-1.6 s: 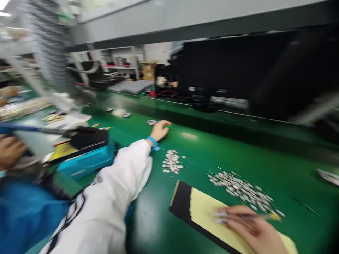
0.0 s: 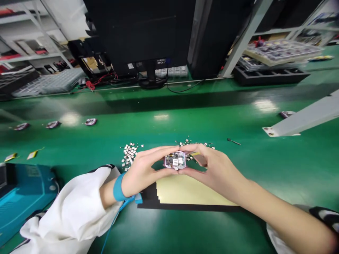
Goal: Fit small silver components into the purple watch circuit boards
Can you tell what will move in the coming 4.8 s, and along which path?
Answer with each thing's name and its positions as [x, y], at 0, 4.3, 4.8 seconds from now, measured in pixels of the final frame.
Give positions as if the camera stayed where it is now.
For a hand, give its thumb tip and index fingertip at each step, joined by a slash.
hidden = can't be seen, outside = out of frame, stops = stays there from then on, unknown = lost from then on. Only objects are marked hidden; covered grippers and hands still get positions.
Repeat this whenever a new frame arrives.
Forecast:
purple watch case with circuit board: [175, 161] [167, 179] [168, 182]
left hand: [177, 172]/[180, 148] [168, 199]/[169, 188] [169, 205]/[170, 195]

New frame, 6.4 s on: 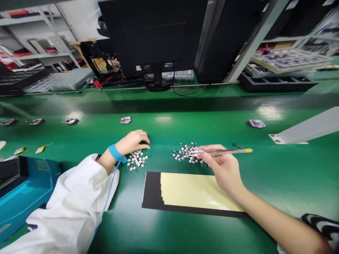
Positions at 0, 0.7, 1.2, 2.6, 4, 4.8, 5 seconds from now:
purple watch case with circuit board: [257, 123] [257, 123] [257, 123] [184, 161] [188, 177] [189, 182] [189, 181]
metal tweezers with yellow end: [222, 152] [266, 132] [259, 133] [207, 157] [235, 217] [265, 198] [258, 201]
left hand: [150, 147]/[150, 143] [175, 150]/[183, 149] [174, 160]/[185, 144] [188, 173]/[195, 149] [191, 190]/[182, 185] [195, 200]/[177, 191] [193, 199]/[180, 189]
right hand: [202, 152]/[202, 151] [246, 126]/[249, 126] [238, 128]/[240, 127] [185, 171]/[190, 161] [214, 222]/[209, 216] [214, 212]/[221, 192] [213, 211]/[216, 196]

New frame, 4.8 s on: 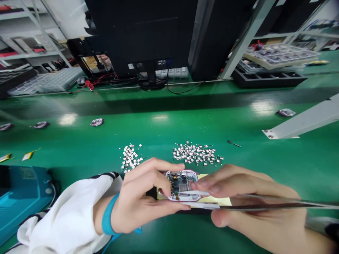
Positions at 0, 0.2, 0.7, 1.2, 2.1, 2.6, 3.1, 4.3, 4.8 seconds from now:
purple watch case with circuit board: [183, 186] [183, 183] [184, 185] [185, 185] [183, 187] [182, 186] [182, 185] [129, 126] [123, 125]
metal tweezers with yellow end: [260, 203] [253, 206] [252, 215] [247, 218] [244, 216] hidden hidden [191, 185] [182, 187]
left hand: [188, 206]/[169, 197] [186, 204]/[173, 195] [190, 208]/[176, 192] [192, 213]/[177, 192] [192, 217]/[178, 189] [191, 216]/[178, 193] [189, 213]/[177, 193] [134, 127]/[129, 115] [143, 148]/[146, 145]
right hand: [207, 219]/[214, 199] [207, 217]/[209, 203] [230, 220]/[212, 211] [229, 218]/[212, 215] [247, 216]/[216, 214] unknown

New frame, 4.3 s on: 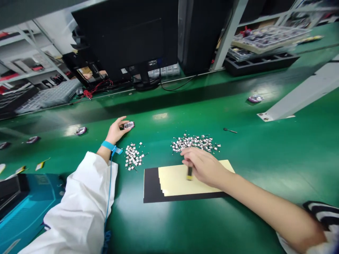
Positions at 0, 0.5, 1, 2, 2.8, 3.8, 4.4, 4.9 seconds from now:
purple watch case with circuit board: [128, 126] [108, 127] stops
metal tweezers with yellow end: [190, 171] [183, 176] [166, 206] [188, 149] [188, 146] [199, 135] [168, 186] [159, 197]
small silver component: hidden hidden [172, 160] [170, 160] [171, 163] [135, 143] hidden hidden
small silver component: hidden hidden hidden hidden hidden [196, 146] [165, 152] [170, 155]
left hand: [133, 127]/[127, 116] [143, 144]/[146, 141] [173, 161]/[174, 159] [171, 162]/[170, 160] [171, 166]/[171, 163] [135, 144]/[136, 144] [165, 153]/[165, 149] [170, 156]/[171, 154]
right hand: [186, 159]/[185, 162] [180, 166]/[189, 169] [175, 188]/[167, 190] [171, 161]/[174, 162] [173, 164]/[181, 165] [197, 147]/[197, 146] [175, 184]/[166, 180] [168, 185]/[165, 186]

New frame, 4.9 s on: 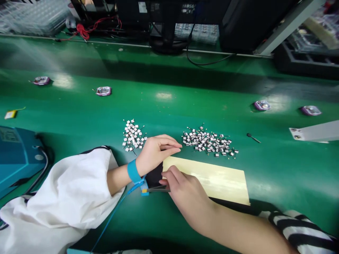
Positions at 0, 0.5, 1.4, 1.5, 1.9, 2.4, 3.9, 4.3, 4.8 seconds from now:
metal tweezers with yellow end: [156, 189] [218, 144] [210, 145] [210, 145] [211, 145] [207, 149] [213, 149] [208, 151] [208, 146]
small silver component: [181, 148] [180, 149] [182, 155] [182, 156] [158, 138] [138, 123] hidden hidden hidden
small silver component: hidden hidden hidden hidden hidden hidden [178, 151] [181, 157] [182, 161]
left hand: [180, 149]/[182, 147] [180, 152]/[180, 144] [180, 158]/[181, 155] [180, 159]/[180, 156] [165, 138]/[166, 133] [133, 122]/[138, 124] [179, 154]/[181, 147] [178, 159]/[185, 155] [178, 163]/[187, 158]
right hand: [169, 178]/[165, 179] [185, 154]/[188, 154] [184, 158]/[192, 160] [184, 159]/[192, 160] [198, 146]/[200, 145] [199, 145]/[196, 141] [184, 158]/[186, 159] [182, 161]/[185, 161] [183, 164]/[193, 164]

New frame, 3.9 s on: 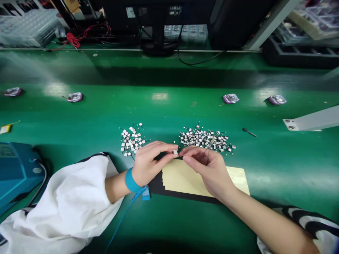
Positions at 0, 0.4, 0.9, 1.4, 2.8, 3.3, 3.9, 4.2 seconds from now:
metal tweezers with yellow end: [209, 148] [204, 150] [205, 146] [204, 148] [200, 142] [196, 147] [159, 187] [154, 187]
small silver component: [175, 152] [179, 158] [180, 162] [178, 157] hidden hidden hidden hidden
left hand: [176, 155]/[178, 148] [177, 160]/[182, 156] [177, 164]/[184, 159] [180, 161]/[180, 152] [174, 152]/[177, 143] [141, 124]/[147, 123] [173, 149]/[178, 148] [170, 148]/[179, 145]
right hand: [182, 159]/[184, 160] [180, 162]/[182, 162] [182, 165]/[191, 165] [181, 161]/[183, 160] [186, 154]/[189, 152] [191, 152]/[194, 154] [168, 180]/[163, 172] [169, 184]/[162, 180]

